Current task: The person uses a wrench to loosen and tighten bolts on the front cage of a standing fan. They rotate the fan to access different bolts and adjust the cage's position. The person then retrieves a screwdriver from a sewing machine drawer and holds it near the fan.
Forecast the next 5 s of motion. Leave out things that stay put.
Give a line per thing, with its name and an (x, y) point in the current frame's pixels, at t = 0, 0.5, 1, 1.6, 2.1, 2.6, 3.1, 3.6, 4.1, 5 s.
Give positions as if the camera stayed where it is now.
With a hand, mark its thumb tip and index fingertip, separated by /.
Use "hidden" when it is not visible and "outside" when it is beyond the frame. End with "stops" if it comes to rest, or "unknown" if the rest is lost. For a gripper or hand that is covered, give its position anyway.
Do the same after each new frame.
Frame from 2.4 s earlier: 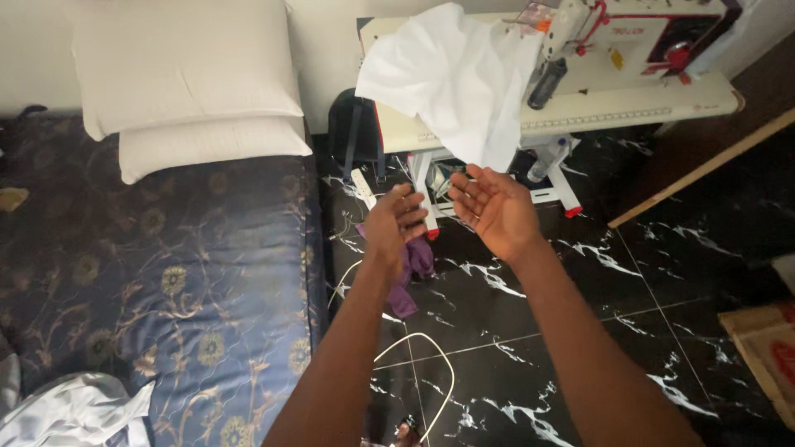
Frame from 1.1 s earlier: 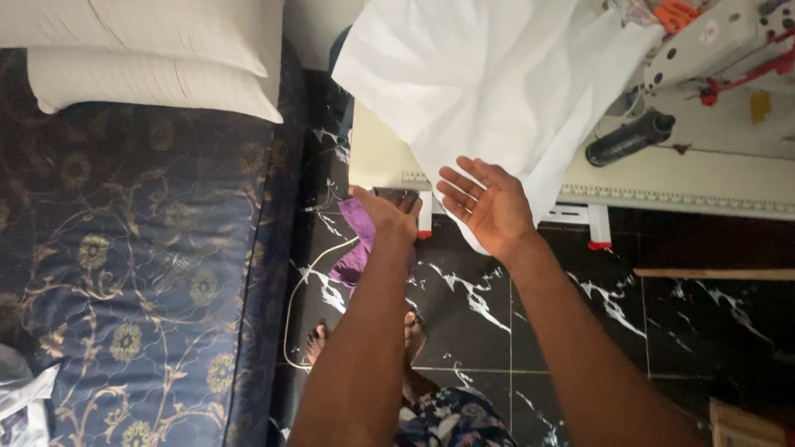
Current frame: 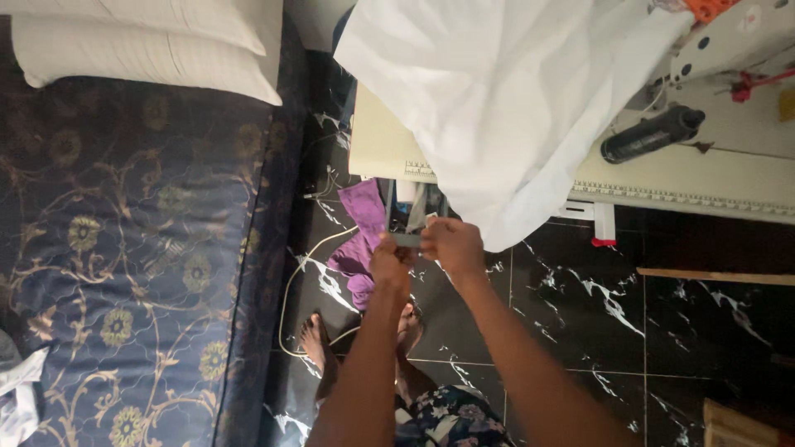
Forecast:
clear plastic bag of screwdrivers: (417, 206) (417, 206) (425, 220) (413, 304) (308, 328) outside outside hidden hidden hidden
left hand: (387, 233)/(395, 235) (383, 212)/(378, 211) (422, 232)/(414, 217) (410, 339)/(403, 339) (239, 395)/(265, 368) outside outside unknown
right hand: (429, 218)/(424, 225) (417, 223)/(421, 238) (429, 266)/(423, 272) (413, 272)/(401, 273) (314, 294)/(311, 285) outside outside outside outside unknown

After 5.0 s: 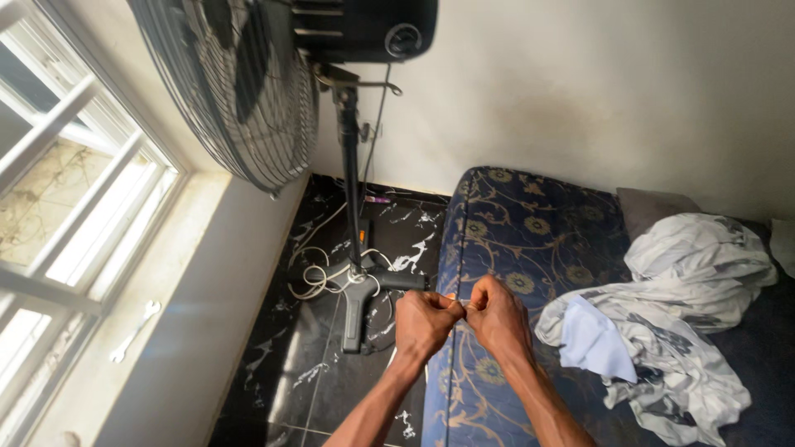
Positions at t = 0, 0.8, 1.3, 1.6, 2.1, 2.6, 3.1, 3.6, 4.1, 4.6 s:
clear plastic bag of screwdrivers: (461, 307) (410, 283) (379, 268) (362, 263) (337, 245) (319, 242) (304, 228) (299, 228) (292, 226) (297, 240)
left hand: (457, 306)/(450, 310) (388, 286)/(381, 292) (316, 270)/(337, 279) (300, 230)/(313, 217) (291, 208)/(301, 212) (265, 216)/(262, 199) (264, 208)/(262, 205) (267, 213)/(269, 195) (275, 211)/(279, 200) (258, 224)/(258, 214)
right hand: (469, 310)/(477, 300) (402, 300)/(398, 292) (426, 266)/(414, 265) (433, 282)/(414, 267) (404, 275)/(387, 262) (392, 267)/(375, 259) (380, 276)/(360, 266) (376, 276)/(359, 269) (372, 275)/(359, 262) (392, 257)/(366, 246)

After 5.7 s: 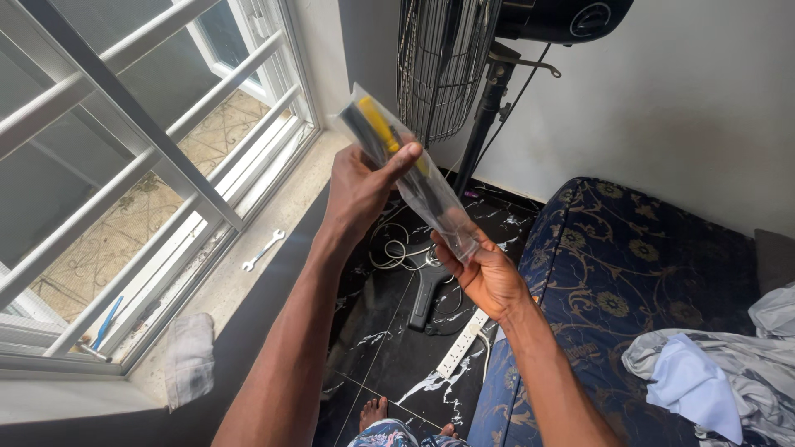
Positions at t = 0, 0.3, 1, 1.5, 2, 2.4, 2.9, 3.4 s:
clear plastic bag of screwdrivers: (407, 171) (406, 172) (405, 196) (397, 200) (410, 190) (394, 195) (394, 209) (393, 207)
left hand: (415, 156)/(406, 151) (414, 153)/(404, 156) (393, 180)/(380, 167) (398, 190)/(388, 176) (406, 167)/(401, 153) (390, 181)/(386, 167) (394, 200)/(387, 183) (403, 206)/(399, 189)
right hand: (460, 246)/(449, 213) (462, 235)/(451, 216) (494, 218)/(477, 214) (469, 223)/(456, 222) (479, 225)/(452, 219) (469, 218)/(446, 215) (463, 229)/(448, 218) (460, 224)/(448, 226)

